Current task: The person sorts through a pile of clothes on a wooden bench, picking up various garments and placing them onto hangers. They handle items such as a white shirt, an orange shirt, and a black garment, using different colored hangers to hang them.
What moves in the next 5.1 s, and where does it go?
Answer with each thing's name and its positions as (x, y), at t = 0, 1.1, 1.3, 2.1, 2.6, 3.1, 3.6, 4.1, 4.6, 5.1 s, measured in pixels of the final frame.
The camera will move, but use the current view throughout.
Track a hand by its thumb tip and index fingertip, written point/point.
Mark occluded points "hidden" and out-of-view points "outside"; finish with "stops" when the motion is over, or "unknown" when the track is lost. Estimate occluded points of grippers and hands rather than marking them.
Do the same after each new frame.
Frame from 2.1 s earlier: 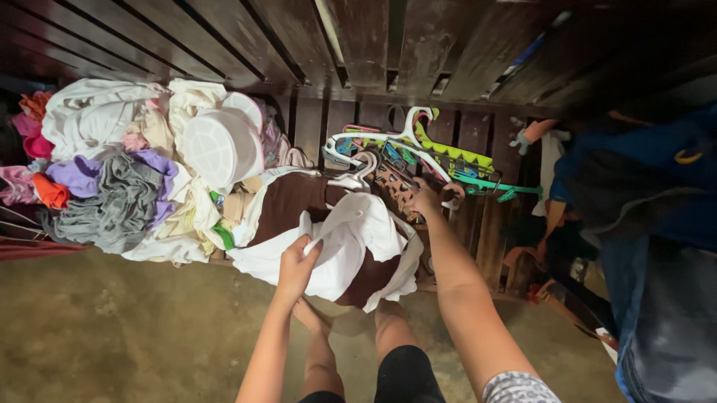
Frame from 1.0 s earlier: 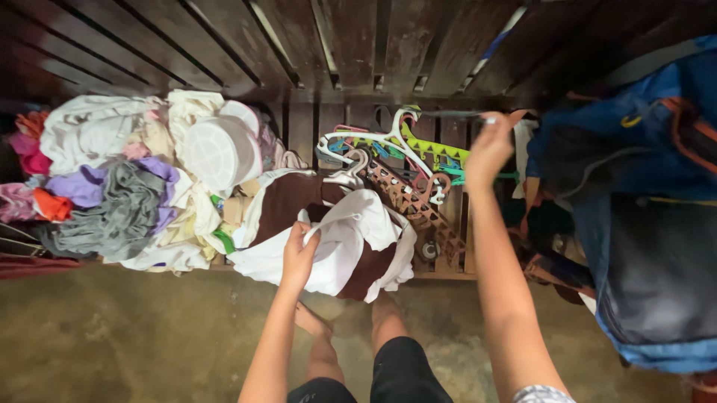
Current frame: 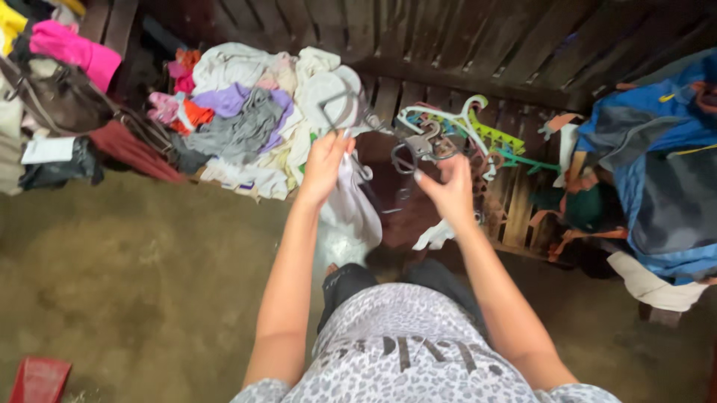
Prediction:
white T-shirt: (347, 213) (343, 198) (357, 200) (372, 168) (365, 212) (387, 181) (376, 180) stops
dark gray plastic hanger: (375, 157) (370, 150) (382, 140) (411, 101) (371, 187) (425, 142) stops
printed shirt with orange sleeves and black collar: (197, 114) (197, 114) (197, 114) (197, 114) (197, 114) (197, 114) (197, 114) (197, 114) (187, 111) (173, 109)
left hand: (344, 136)/(349, 154) (309, 179)/(288, 163) (289, 190)/(273, 180) (306, 179)/(293, 171) (306, 194)/(302, 189) (349, 184)/(345, 180) (296, 165)/(289, 162) (204, 148)/(201, 144) (182, 150)/(181, 148) (172, 143)/(154, 135)
right hand: (420, 177)/(441, 167) (389, 150)/(387, 149) (399, 139)/(398, 140) (396, 132)/(399, 133) (365, 206)/(362, 201) (428, 141)/(433, 125) (341, 149)/(337, 141) (253, 136)/(251, 130) (199, 128)/(193, 120) (165, 99)/(159, 99)

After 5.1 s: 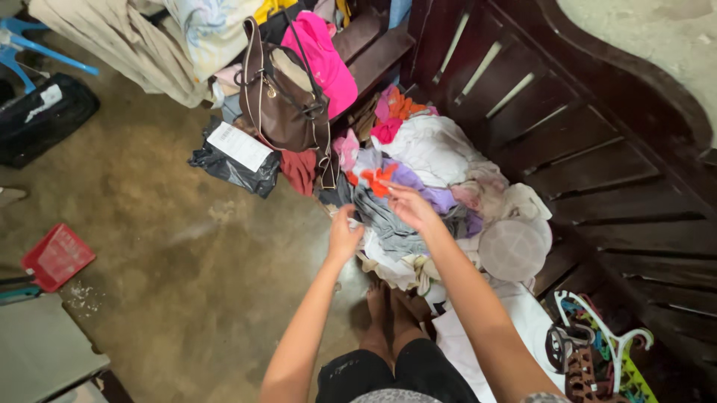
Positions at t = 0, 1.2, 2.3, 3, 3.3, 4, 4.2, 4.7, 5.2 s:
printed shirt with orange sleeves and black collar: (375, 179) (397, 167) outside hidden hidden hidden hidden outside outside
left hand: (362, 226)/(352, 207) (368, 234)/(367, 230) (421, 254)/(418, 233) (468, 400)/(498, 359) outside outside outside outside outside
right hand: (391, 189)/(382, 180) (382, 188)/(398, 176) (394, 278)/(385, 252) outside outside outside outside outside outside

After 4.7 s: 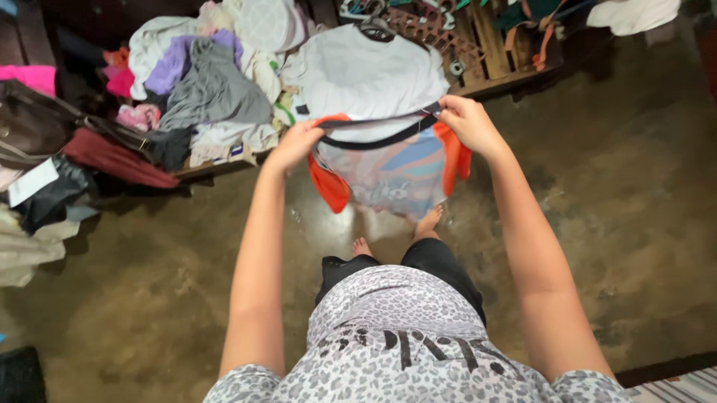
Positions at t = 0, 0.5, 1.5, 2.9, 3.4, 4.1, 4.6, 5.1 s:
printed shirt with orange sleeves and black collar: (387, 168) (425, 116) (436, 39) (437, 27) (479, 22) (477, 4) outside (382, 5)
pink plastic hanger: hidden hidden (467, 29) outside outside outside outside outside
left hand: (326, 133)/(341, 122) (386, 78)/(396, 85) (405, 23)/(412, 27) (409, 25)/(415, 25) outside outside outside (300, 66)/(302, 85)
right hand: (442, 115)/(439, 114) (482, 78)/(477, 81) (469, 9)/(466, 5) outside outside outside outside outside

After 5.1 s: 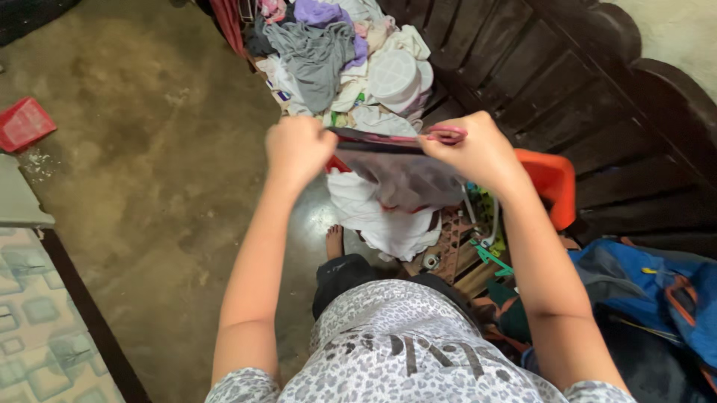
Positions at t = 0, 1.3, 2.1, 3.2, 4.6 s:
printed shirt with orange sleeves and black collar: (403, 177) (347, 192) (359, 197) stops
pink plastic hanger: (414, 140) (342, 148) (391, 133) hidden hidden
small white garment: (346, 8) (346, 8) (346, 8) (339, 6) (378, 70)
left hand: (329, 133)/(318, 141) (310, 130)/(311, 127) (308, 34)/(309, 29) (303, 27)/(305, 24) outside
right hand: (422, 143)/(435, 148) (342, 149)/(336, 142) (362, 50)/(365, 39) outside (413, 92)/(410, 111)

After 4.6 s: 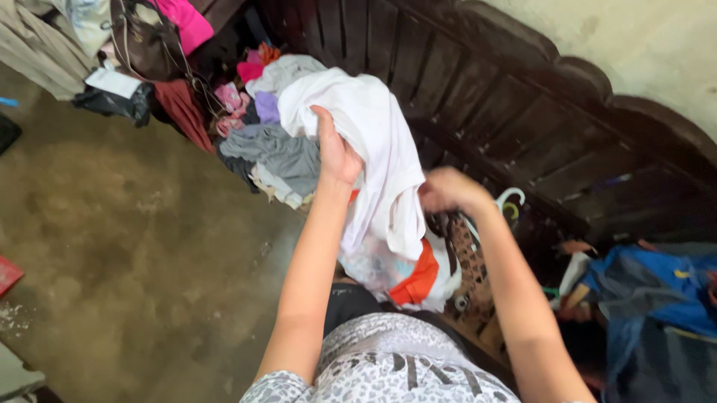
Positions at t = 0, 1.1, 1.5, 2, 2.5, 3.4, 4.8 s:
small white garment: (370, 151) (376, 227) (341, 210) (350, 216) (343, 224) (343, 222) (344, 230)
left hand: (315, 106)/(349, 90) (364, 215)/(364, 180) (285, 171)/(290, 159) (301, 201)/(301, 184) (305, 194)/(325, 198) (330, 227)/(337, 222) (312, 197)/(331, 200)
right hand: (421, 174)/(423, 191) (369, 213)/(365, 193) (373, 226)/(383, 209) (382, 212)/(391, 205) (365, 238)/(379, 223) (336, 219)/(328, 199) (345, 203)/(331, 201)

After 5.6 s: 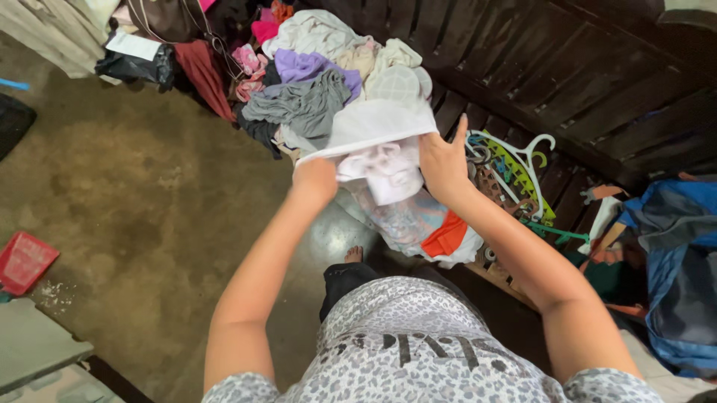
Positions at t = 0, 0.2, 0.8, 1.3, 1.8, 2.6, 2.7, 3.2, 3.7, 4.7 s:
small white garment: (375, 146) (368, 157) (381, 182) (353, 198) (327, 196) (373, 189) (370, 190) (359, 180) (376, 169) (391, 177)
left hand: (334, 180)/(327, 177) (339, 205)/(338, 204) (377, 164)/(371, 143) (349, 171)/(349, 160) (296, 187)/(296, 178) (368, 195)/(373, 186) (370, 195)/(372, 188) (336, 157)/(349, 151) (347, 145)/(361, 140) (371, 164)/(385, 163)
right hand: (429, 169)/(425, 142) (396, 157)/(400, 116) (392, 174)/(377, 162) (382, 186)/(374, 181) (369, 193)/(363, 187) (371, 149)/(370, 148) (376, 148)/(374, 146) (374, 174)/(376, 167) (395, 178)/(392, 163) (417, 166)/(416, 161)

